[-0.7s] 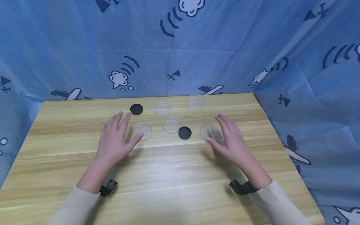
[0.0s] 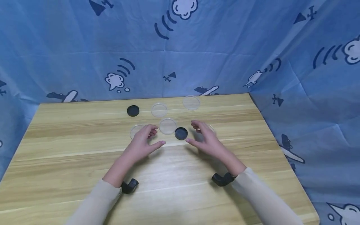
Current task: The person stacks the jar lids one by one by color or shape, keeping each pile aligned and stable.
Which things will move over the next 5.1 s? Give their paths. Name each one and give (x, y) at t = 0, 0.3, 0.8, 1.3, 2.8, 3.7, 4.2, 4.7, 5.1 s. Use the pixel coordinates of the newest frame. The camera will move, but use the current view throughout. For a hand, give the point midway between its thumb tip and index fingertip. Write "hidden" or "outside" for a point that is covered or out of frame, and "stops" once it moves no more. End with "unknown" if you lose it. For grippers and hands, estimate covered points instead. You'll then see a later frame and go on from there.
black jar lid: (181, 133) (181, 133) (181, 133) (180, 133) (178, 135) (153, 146) (145, 152) (138, 155) (135, 155)
left hand: (167, 135) (174, 138) (178, 137) (181, 134) (182, 135) (158, 146) (149, 151) (142, 154) (140, 154)
right hand: (195, 131) (191, 132) (188, 133) (187, 133) (185, 135) (161, 146) (152, 151) (146, 154) (143, 155)

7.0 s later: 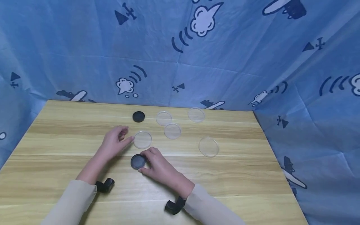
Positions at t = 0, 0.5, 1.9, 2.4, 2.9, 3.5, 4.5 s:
black jar lid: (138, 116) (138, 116) (138, 116) (138, 116) (135, 117) (134, 119) (132, 149)
left hand: (137, 132) (138, 122) (144, 116) (145, 116) (142, 116) (140, 118) (139, 149)

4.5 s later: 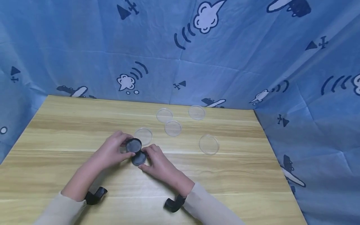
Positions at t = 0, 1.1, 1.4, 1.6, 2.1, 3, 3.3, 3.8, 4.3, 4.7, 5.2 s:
black jar lid: (133, 146) (138, 157) stops
left hand: (140, 146) (145, 158) stops
right hand: (146, 159) (146, 159) (146, 159) (145, 159) (145, 158) (145, 158) (145, 158) (146, 158) (146, 158) (146, 159) (152, 151)

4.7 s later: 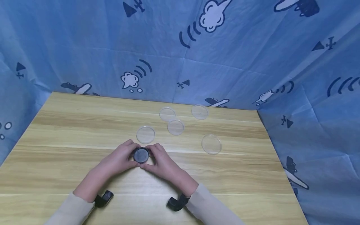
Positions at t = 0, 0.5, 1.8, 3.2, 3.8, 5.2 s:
clear round lid: (146, 135) (146, 135) (145, 135) (165, 146) (170, 152) (172, 156)
right hand: (149, 157) (155, 150) (151, 134) (171, 145) (176, 152) (179, 155)

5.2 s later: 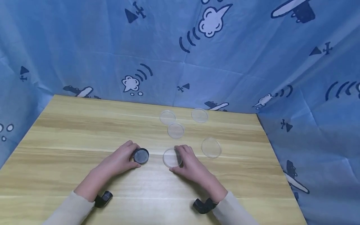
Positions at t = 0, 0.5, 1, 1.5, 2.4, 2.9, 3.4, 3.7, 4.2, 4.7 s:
right hand: (179, 158) (179, 158) (183, 148) (190, 134) (186, 131) (182, 129) (182, 130) (181, 130) (181, 130) (182, 132)

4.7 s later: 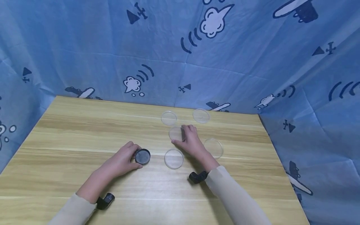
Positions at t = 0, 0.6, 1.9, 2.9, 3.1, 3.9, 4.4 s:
clear round lid: (178, 134) (178, 137) (179, 152) (177, 158) stops
right hand: (183, 133) (183, 137) (185, 151) (182, 159) stops

